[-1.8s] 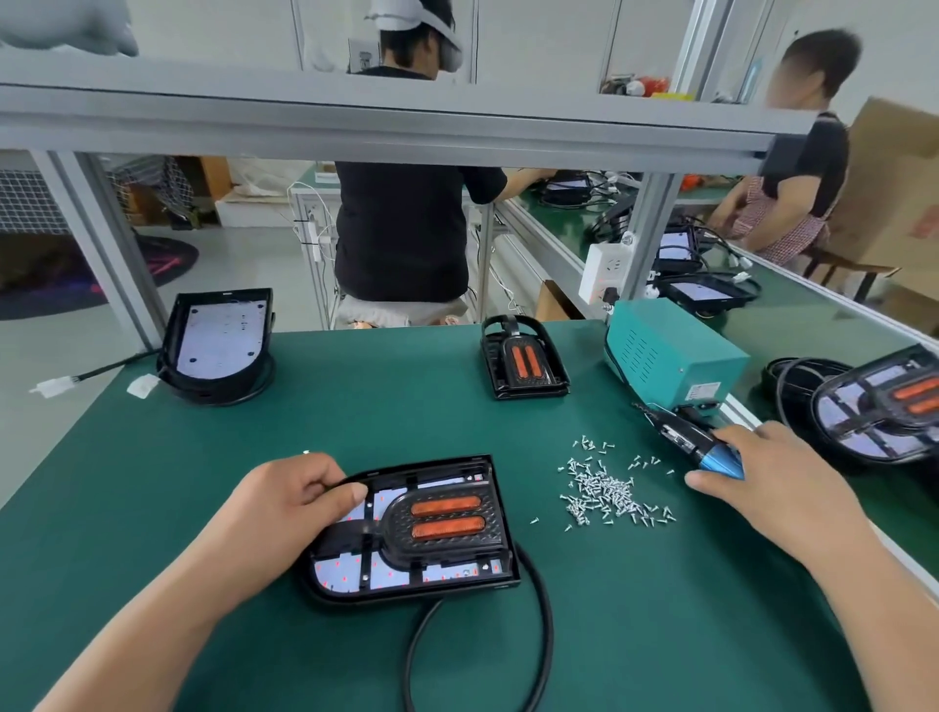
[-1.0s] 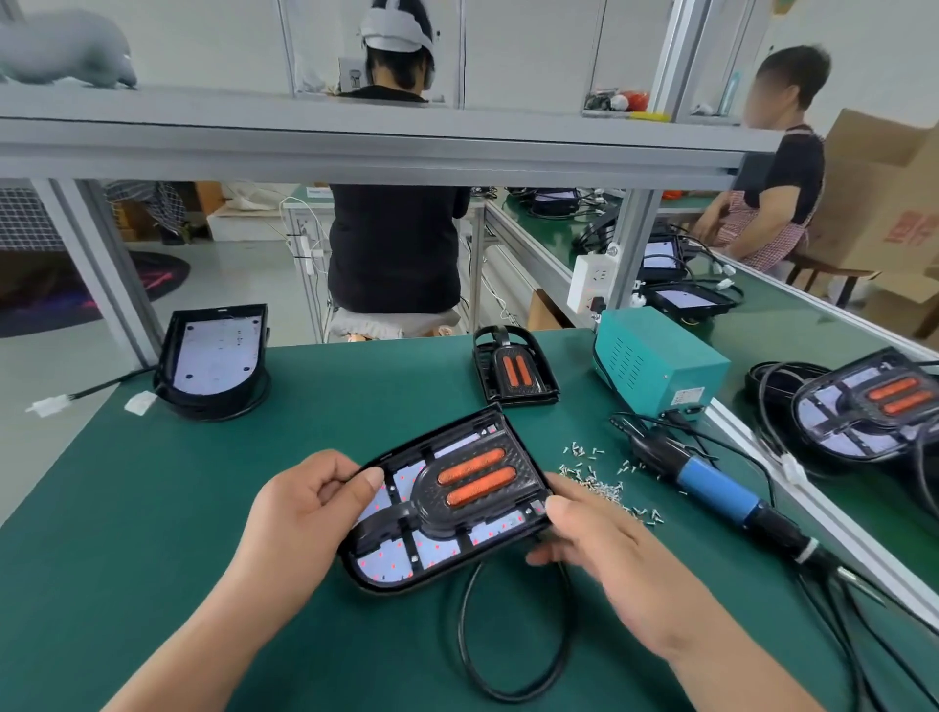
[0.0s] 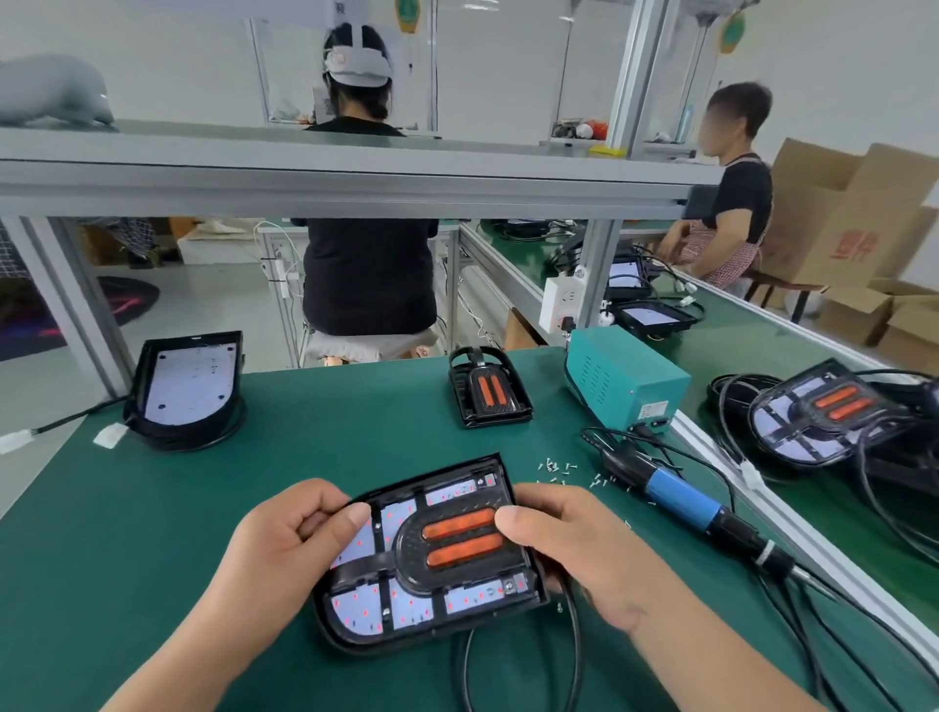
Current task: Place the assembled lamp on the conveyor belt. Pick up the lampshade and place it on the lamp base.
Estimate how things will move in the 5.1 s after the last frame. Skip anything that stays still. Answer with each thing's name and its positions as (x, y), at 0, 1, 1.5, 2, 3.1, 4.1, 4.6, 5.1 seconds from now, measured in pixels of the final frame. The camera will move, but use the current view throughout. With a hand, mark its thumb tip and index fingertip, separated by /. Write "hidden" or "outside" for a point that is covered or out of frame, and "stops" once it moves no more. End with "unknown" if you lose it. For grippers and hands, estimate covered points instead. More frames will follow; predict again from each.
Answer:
assembled black lamp with orange strips and cable: (431, 553) (919, 342) (911, 410) hidden hidden hidden hidden hidden
blue and black electric screwdriver: (684, 499) (684, 499) (684, 499) (684, 499) (684, 499) (684, 499) (654, 478) (668, 474)
black lamp base with white LED board: (189, 383) (189, 383) (189, 383) (189, 383) (198, 378) (354, 556) (370, 576) (370, 576)
left hand: (360, 513)/(348, 531) (350, 518)/(362, 522) (349, 517)/(359, 533) (335, 489)/(344, 522) (259, 513)/(280, 482) (307, 520)/(268, 555) (264, 512)/(298, 511) (279, 474)/(289, 485)
right hand: (500, 512)/(472, 500) outside (930, 382)/outside (620, 367)/(613, 355) (247, 378)/(264, 387) (398, 634)/(391, 656) (630, 487)/(646, 462) (648, 482)/(669, 483)

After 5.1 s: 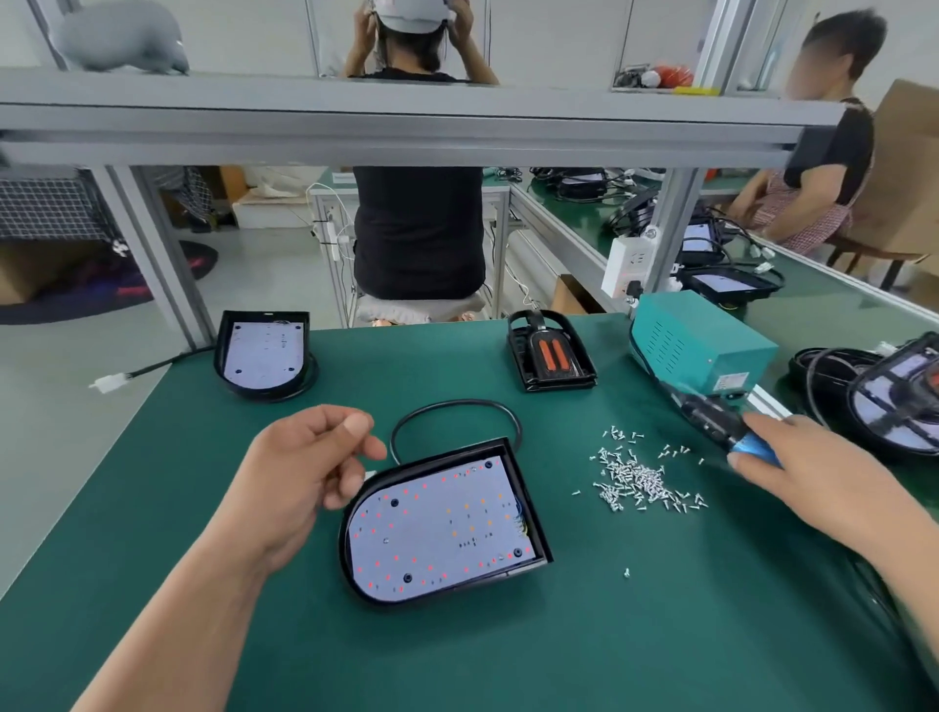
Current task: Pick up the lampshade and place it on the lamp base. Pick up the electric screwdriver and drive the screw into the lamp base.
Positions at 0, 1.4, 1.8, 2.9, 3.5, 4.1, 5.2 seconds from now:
blue and black electric screwdriver: (754, 448) hidden hidden (736, 468) (747, 457) (701, 361) (587, 343)
black lampshade with orange strips: (550, 351) (537, 341) (539, 337) (472, 519) stops
small silver screw: hidden hidden hidden hidden hidden (409, 439) (434, 442)
left hand: (357, 422)/(366, 434) (371, 431)/(378, 446) (371, 431)/(378, 441) (393, 442)/(399, 452) (364, 429)/(377, 415) (399, 445)/(406, 434) (431, 447)/(431, 435)
right hand: (729, 455)/(754, 458) (517, 356)/(562, 348) (544, 361)/(563, 353) (540, 474)/(521, 444) (745, 492)/(765, 481) (663, 338)/(670, 339) (559, 320)/(577, 305)

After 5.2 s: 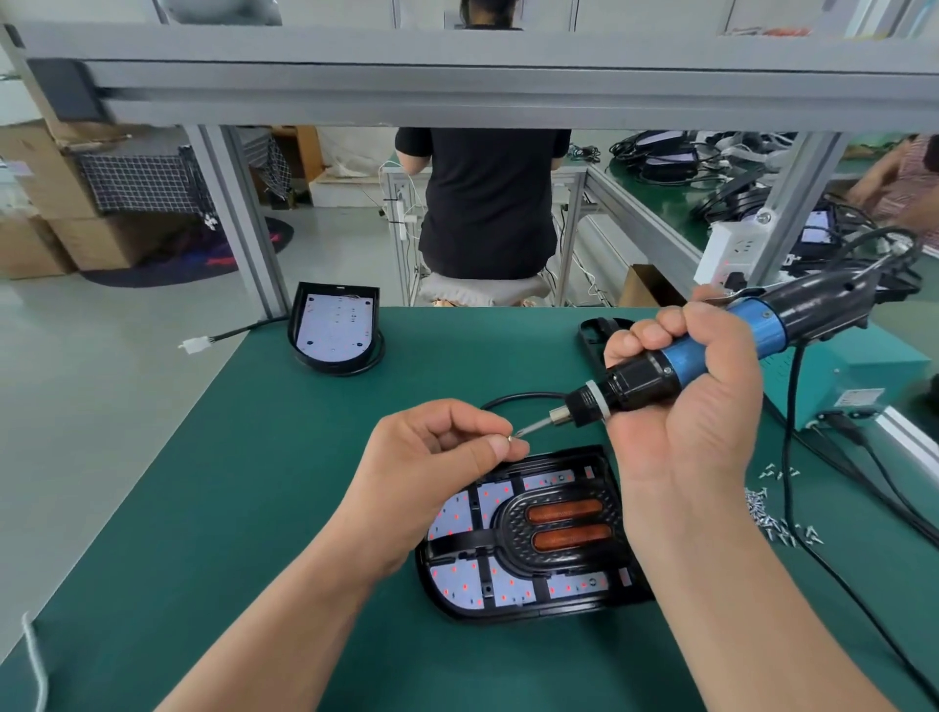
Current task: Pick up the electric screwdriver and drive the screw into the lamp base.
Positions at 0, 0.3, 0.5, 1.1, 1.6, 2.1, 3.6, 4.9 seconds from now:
blue and black electric screwdriver: (719, 341) (714, 345) (715, 349) (714, 353) (714, 361) (733, 372) (745, 356) (786, 361)
small silver screw: (511, 437) (509, 437) (508, 436) (508, 435) (509, 441) (522, 443) (582, 471) hidden
right hand: (666, 311)/(693, 294) (660, 312)/(684, 296) (659, 316)/(683, 300) (661, 317)/(687, 304) (673, 312)/(677, 326) (682, 324)/(697, 333) (678, 344)/(712, 317) (735, 318)/(764, 317)

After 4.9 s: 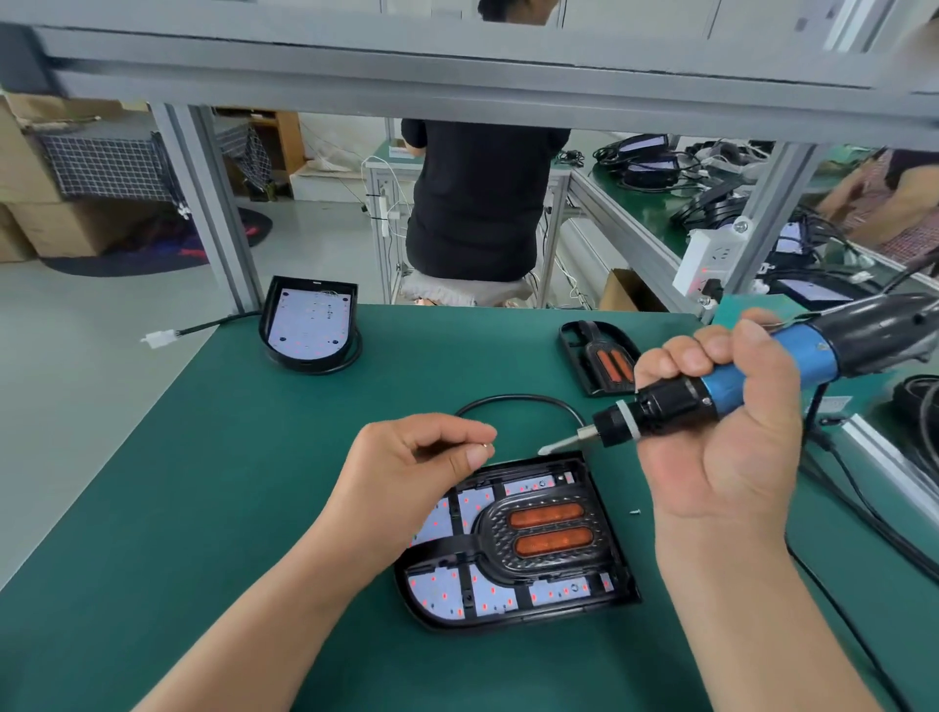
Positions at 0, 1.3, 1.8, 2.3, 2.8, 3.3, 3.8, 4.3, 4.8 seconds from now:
blue and black electric screwdriver: (766, 370) (707, 387) (687, 391) (634, 384) (613, 388) (593, 391) (565, 388) (623, 379) (545, 415)
black lamp base with white LED board: (512, 542) (512, 542) (508, 545) (502, 550) (496, 550) (495, 550) (486, 554) (511, 559) (511, 559)
small silver screw: (486, 446) (505, 474) (488, 485) (463, 503) (453, 511) (445, 517) hidden hidden hidden
small silver screw: hidden hidden hidden hidden hidden hidden hidden (607, 364) (511, 415)
left hand: (484, 449)/(492, 430) (498, 477)/(506, 466) (453, 444)/(462, 463) (445, 451)/(464, 480) (450, 444)/(467, 473) (454, 443)/(466, 473) (454, 448)/(462, 484) (440, 399)/(462, 410) (541, 433)/(526, 387)
right hand: (714, 325)/(743, 325) (698, 336)/(676, 354) (656, 339)/(661, 353) (568, 364)/(598, 347) (547, 369)/(572, 347) (518, 381)/(545, 344) (489, 396)/(518, 365) (689, 330)/(587, 324) (585, 355)/(490, 352)

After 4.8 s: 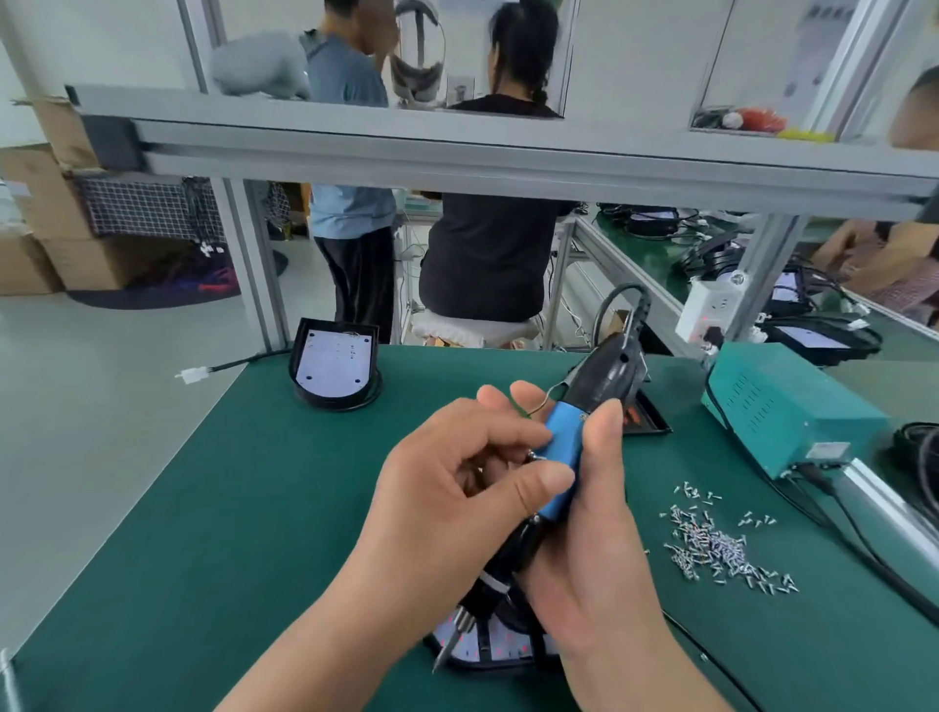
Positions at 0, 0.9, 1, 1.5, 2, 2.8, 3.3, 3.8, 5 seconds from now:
blue and black electric screwdriver: (562, 455) (602, 441) (627, 436) (660, 436) (701, 430) (712, 428) (709, 430) (703, 430) (689, 435)
small silver screw: (534, 455) (466, 453) (454, 457) (458, 454) (496, 477) (520, 499) stops
left hand: (561, 472)/(546, 431) (470, 449)/(473, 445) (456, 455)/(471, 446) (462, 458)/(469, 456) (491, 485)/(515, 476) (520, 510)/(530, 495) (520, 511)/(524, 494) (516, 508)/(514, 494) (513, 510)/(514, 495)
right hand: (598, 403)/(510, 397) (657, 392)/(570, 400) (685, 391)/(599, 396) (708, 393)/(643, 393) (709, 381)/(697, 386) (719, 378)/(709, 380) (716, 381)/(704, 382) (707, 376)/(696, 381) (703, 386)/(679, 392)

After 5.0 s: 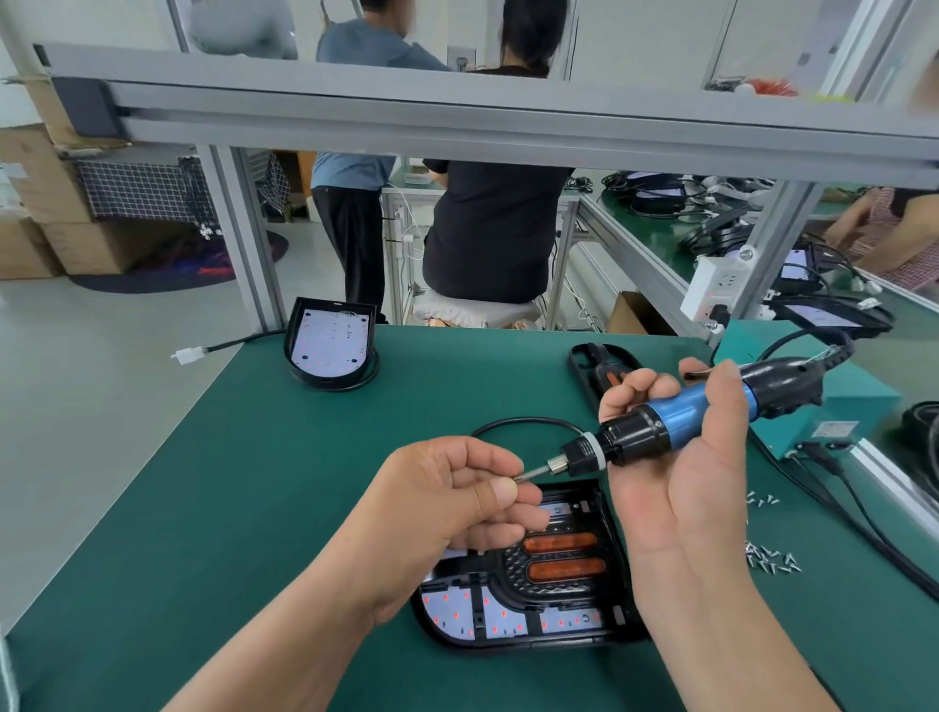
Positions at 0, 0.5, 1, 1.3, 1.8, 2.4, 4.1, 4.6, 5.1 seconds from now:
blue and black electric screwdriver: (693, 413) (692, 413) (659, 439) (631, 470) (635, 476) (614, 490) hidden hidden (741, 433)
small silver screw: (516, 480) (507, 509) (490, 577) (481, 609) (480, 615) (473, 631) hidden hidden hidden
small silver screw: hidden hidden hidden hidden hidden hidden (517, 489) (540, 510) (537, 514)
left hand: (508, 489)/(510, 474) (441, 430)/(428, 463) (482, 497)/(464, 517) (480, 500)/(458, 519) (480, 500)/(455, 522) (481, 503)/(454, 524) (514, 496)/(525, 479) (528, 519)/(545, 502) (527, 522)/(540, 506)
right hand: (708, 361)/(682, 368) (711, 357)/(681, 364) (657, 378)/(639, 376) (615, 421)/(604, 408) (617, 428)/(605, 413) (594, 456)/(579, 430) unknown

